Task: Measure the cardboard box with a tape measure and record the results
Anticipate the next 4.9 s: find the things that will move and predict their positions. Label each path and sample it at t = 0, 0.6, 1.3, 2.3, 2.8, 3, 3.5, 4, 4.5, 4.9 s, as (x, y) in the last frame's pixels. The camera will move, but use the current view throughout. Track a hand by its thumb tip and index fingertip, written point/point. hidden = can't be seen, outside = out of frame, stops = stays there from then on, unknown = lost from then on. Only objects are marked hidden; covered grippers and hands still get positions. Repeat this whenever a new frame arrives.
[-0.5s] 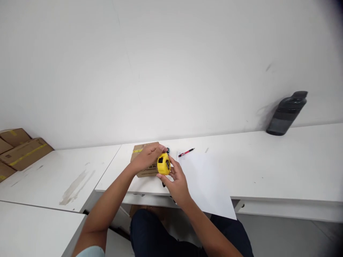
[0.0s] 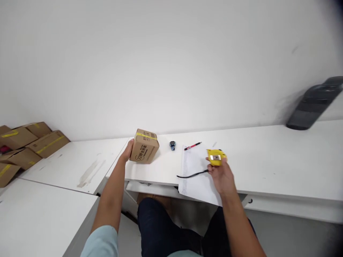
small cardboard box with yellow tape: (152, 154) (157, 157) (154, 155) (158, 158) (161, 157) stops
yellow tape measure: (216, 157) (255, 170) (175, 177) (179, 151) (181, 169) (177, 205) (185, 206) (199, 172) (193, 168) (193, 168)
right hand: (216, 156)/(206, 155) (273, 170)/(246, 161) (172, 189)/(169, 174) (175, 150)/(175, 146) (179, 183)/(180, 169) (183, 224)/(182, 200) (195, 232)/(192, 201) (193, 144)/(189, 140) unknown

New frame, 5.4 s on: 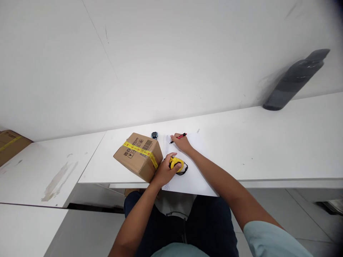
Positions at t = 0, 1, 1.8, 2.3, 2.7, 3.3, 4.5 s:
yellow tape measure: (177, 165) (176, 165) (177, 165) (176, 165) (177, 164) (156, 197) (194, 141)
left hand: (180, 164)/(177, 154) (180, 164)/(176, 154) (179, 164)/(176, 155) (179, 164)/(176, 155) (176, 160)/(176, 155) (145, 192)/(146, 175) (146, 175)/(137, 161)
right hand: (172, 136)/(179, 140) (174, 136)/(180, 140) (174, 136)/(180, 140) (175, 137)/(182, 140) (177, 133)/(177, 140) (177, 159)/(172, 146) (191, 142)/(188, 139)

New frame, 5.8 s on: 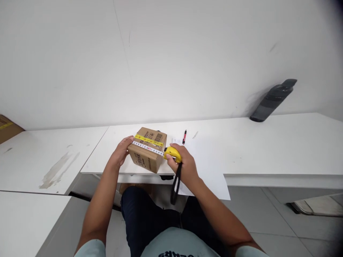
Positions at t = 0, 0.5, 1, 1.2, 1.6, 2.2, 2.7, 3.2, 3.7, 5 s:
yellow tape measure: (173, 153) (163, 152) (175, 137) (172, 125) (151, 123) (154, 123) (153, 123) (168, 130) (210, 190) (175, 196)
left hand: (133, 137)/(135, 137) (134, 143)/(129, 147) (122, 144)/(119, 152) (118, 161)/(118, 172) (145, 176)/(145, 181) (146, 158)/(145, 164) (145, 155)/(139, 154) (144, 161)/(147, 156) (159, 168)/(157, 148) (134, 146)/(129, 137)
right hand: (169, 155)/(170, 145) (159, 154)/(159, 145) (175, 135)/(176, 130) (173, 121)/(171, 121) (145, 117)/(149, 121) (151, 120)/(151, 119) (149, 121)/(150, 119) (166, 130)/(168, 127) (210, 188)/(208, 185) (175, 191)/(172, 188)

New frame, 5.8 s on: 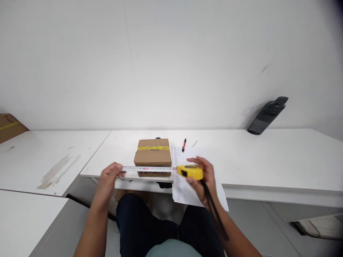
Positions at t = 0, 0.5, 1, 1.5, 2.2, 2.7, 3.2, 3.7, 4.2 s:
yellow tape measure: (191, 172) (239, 150) (191, 151) (190, 148) (184, 151) (184, 152) (185, 153) (186, 160) (177, 199)
left hand: (121, 166)/(120, 175) (84, 158)/(83, 163) (133, 153)/(129, 161) (131, 153)/(127, 161) (142, 154)/(137, 149) (142, 154)/(140, 151) (142, 155)/(141, 153) (137, 157)/(137, 164) (165, 194)/(178, 199)
right hand: (188, 176)/(197, 160) (242, 147)/(247, 146) (191, 148)/(194, 143) (189, 147)/(192, 141) (182, 151)/(185, 144) (182, 153)/(186, 145) (182, 154)/(186, 146) (184, 166)/(190, 157) (172, 211)/(183, 198)

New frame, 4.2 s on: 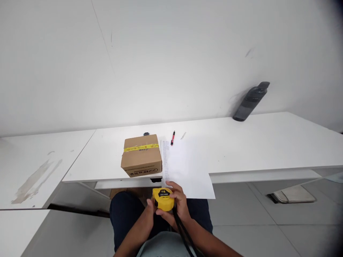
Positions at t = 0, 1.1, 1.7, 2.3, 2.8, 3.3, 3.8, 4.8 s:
yellow tape measure: (163, 198) (182, 162) stops
red and black pen: (173, 138) (172, 138) (170, 139) (180, 142) stops
left hand: (151, 196)/(166, 198) (188, 167)/(184, 161) stops
right hand: (159, 212)/(169, 197) (177, 138)/(171, 135) (175, 137)/(172, 135) (172, 136)/(168, 144) (168, 142)/(172, 148) stops

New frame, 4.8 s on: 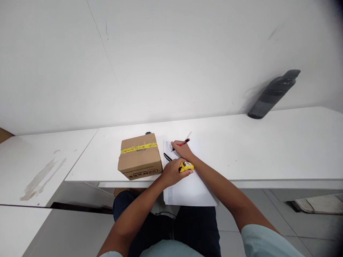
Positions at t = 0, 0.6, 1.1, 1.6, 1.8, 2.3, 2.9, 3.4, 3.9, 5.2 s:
yellow tape measure: (186, 167) (186, 167) (187, 170) (186, 180) (167, 180) (161, 192) (156, 187) (172, 166) (183, 146) (145, 199)
red and black pen: (182, 144) (182, 143) (182, 148) (173, 145) stops
left hand: (193, 172)/(189, 164) (192, 171)/(189, 164) (194, 175)/(188, 166) (188, 177)/(187, 173) (154, 170)/(179, 171) (144, 183)/(170, 174) (138, 193)/(141, 193) (98, 184)/(102, 192) (88, 173)/(88, 183) (138, 128)/(135, 134)
right hand: (172, 143)/(174, 149) (173, 143)/(175, 149) (178, 142)/(175, 141) (183, 144)/(181, 137) (192, 179)/(188, 160) (158, 198)/(167, 186) (156, 193)/(161, 176) (173, 170)/(178, 154) (184, 145)/(186, 135) (140, 206)/(130, 208)

